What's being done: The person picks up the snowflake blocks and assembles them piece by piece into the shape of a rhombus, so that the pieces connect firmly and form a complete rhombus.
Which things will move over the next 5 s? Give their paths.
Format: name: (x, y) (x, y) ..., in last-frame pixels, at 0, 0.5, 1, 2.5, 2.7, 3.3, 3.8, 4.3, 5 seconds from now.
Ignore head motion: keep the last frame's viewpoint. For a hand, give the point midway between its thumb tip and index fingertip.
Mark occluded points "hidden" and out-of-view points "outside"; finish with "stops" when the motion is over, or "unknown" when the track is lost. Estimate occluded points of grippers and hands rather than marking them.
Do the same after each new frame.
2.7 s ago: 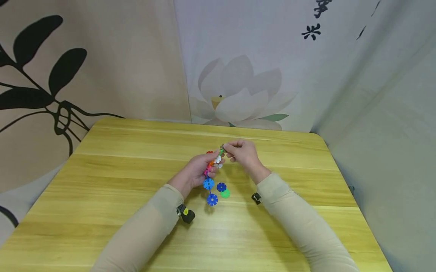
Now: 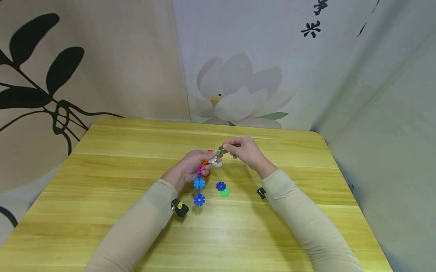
brown snowflake block: (222, 150) (221, 150) (218, 149) (208, 139) (210, 140) (215, 140) (215, 141) (212, 144) (212, 146)
dark blue snowflake block: (221, 186) (221, 186) (221, 186) (229, 160) (224, 148) (219, 145) (219, 147) (216, 150) (215, 151)
left hand: (215, 153) (216, 154) (212, 151) (204, 140) (206, 140) (209, 136) (210, 136) (207, 141) (208, 143)
right hand: (220, 146) (218, 147) (221, 148) (224, 162) (221, 150) (216, 149) (216, 151) (212, 154) (210, 157)

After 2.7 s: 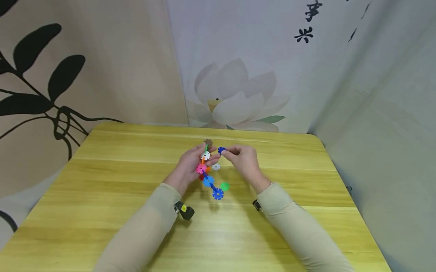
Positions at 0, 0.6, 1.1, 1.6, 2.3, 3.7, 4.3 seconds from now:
dark blue snowflake block: (221, 150) (216, 148) (216, 150) (214, 153) (212, 154) (208, 154) (208, 155)
green snowflake block: (224, 187) (224, 187) (224, 187) (224, 187) (224, 187) (224, 186) (226, 174)
right hand: (218, 152) (213, 152) (213, 154) (210, 157) (208, 160) (217, 190) (222, 176)

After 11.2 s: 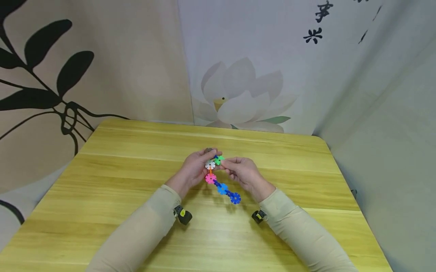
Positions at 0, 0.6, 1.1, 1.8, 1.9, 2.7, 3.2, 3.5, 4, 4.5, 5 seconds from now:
multicolored snowflake block chain: (211, 178) (204, 175) (201, 176) (204, 176) (206, 176) (208, 175) (210, 175) (210, 176) (209, 177) (211, 180) (206, 177)
brown snowflake block: (208, 151) (200, 147) (196, 149) (198, 149) (200, 148) hidden hidden hidden hidden hidden (202, 152)
dark blue snowflake block: (215, 157) (207, 153) (204, 154) (206, 154) (208, 154) (210, 154) (212, 154) (212, 154) (213, 155) (214, 158) (209, 157)
green snowflake block: (219, 160) (211, 156) (209, 157) (211, 157) (213, 157) (214, 156) (216, 156) (216, 157) (217, 158) (218, 161) (214, 158)
left hand: (213, 150) (204, 146) (202, 147) (204, 147) (205, 147) (205, 144) (206, 145) (208, 146) (208, 146) (209, 149) (208, 151)

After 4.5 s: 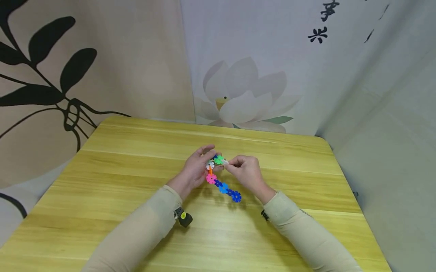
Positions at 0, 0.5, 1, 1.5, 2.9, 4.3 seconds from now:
multicolored snowflake block chain: (212, 179) (206, 176) (189, 169) (188, 171) (201, 174) (204, 176)
brown snowflake block: hidden (203, 151) (183, 144) (183, 146) (196, 148) (193, 149)
dark blue snowflake block: (215, 157) (211, 156) (190, 148) (190, 150) (203, 153) (200, 152)
green snowflake block: (219, 160) (215, 158) (196, 149) (197, 152) (208, 154) (206, 153)
white snowflake block: (225, 162) (223, 160) (203, 151) (203, 154) (215, 157) (213, 159)
orange snowflake block: (212, 168) (212, 168) (212, 168) (213, 167) (224, 161) (218, 163)
left hand: (210, 148) (209, 150) (189, 142) (189, 144) (201, 146) (209, 152)
right hand: (221, 166) (220, 163) (210, 170) (207, 168) (222, 161) (216, 164)

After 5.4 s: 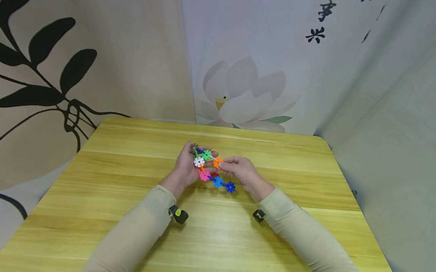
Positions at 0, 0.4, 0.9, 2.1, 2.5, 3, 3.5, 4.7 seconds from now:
multicolored snowflake block chain: (204, 175) (203, 177) (208, 189) (210, 195) (218, 194) (221, 194) (224, 191) (230, 196)
brown snowflake block: (194, 148) (196, 148) (192, 163) (189, 172) (192, 177) (195, 180) (197, 180) (199, 194)
dark blue snowflake block: (200, 151) (202, 152) (199, 166) (196, 173) (198, 176) (201, 178) (203, 178) (204, 190)
green snowflake block: (207, 155) (208, 156) (206, 167) (204, 174) (206, 174) (208, 175) (210, 174) (209, 185)
white snowflake block: (213, 159) (214, 160) (213, 168) (210, 174) (213, 173) (216, 173) (217, 172) (214, 178)
orange snowflake block: (218, 162) (219, 164) (220, 169) (217, 175) (219, 172) (220, 172) (222, 170) (218, 175)
red snowflake block: (215, 175) (215, 175) (215, 175) hidden (234, 169) (248, 169) (236, 167) (225, 172)
left hand: (197, 143) (194, 144) (200, 156) (198, 167) (201, 172) (203, 172) (206, 172) (215, 173)
right hand: (215, 163) (217, 165) (218, 168) (210, 171) (227, 168) (241, 169) (234, 167) (222, 174)

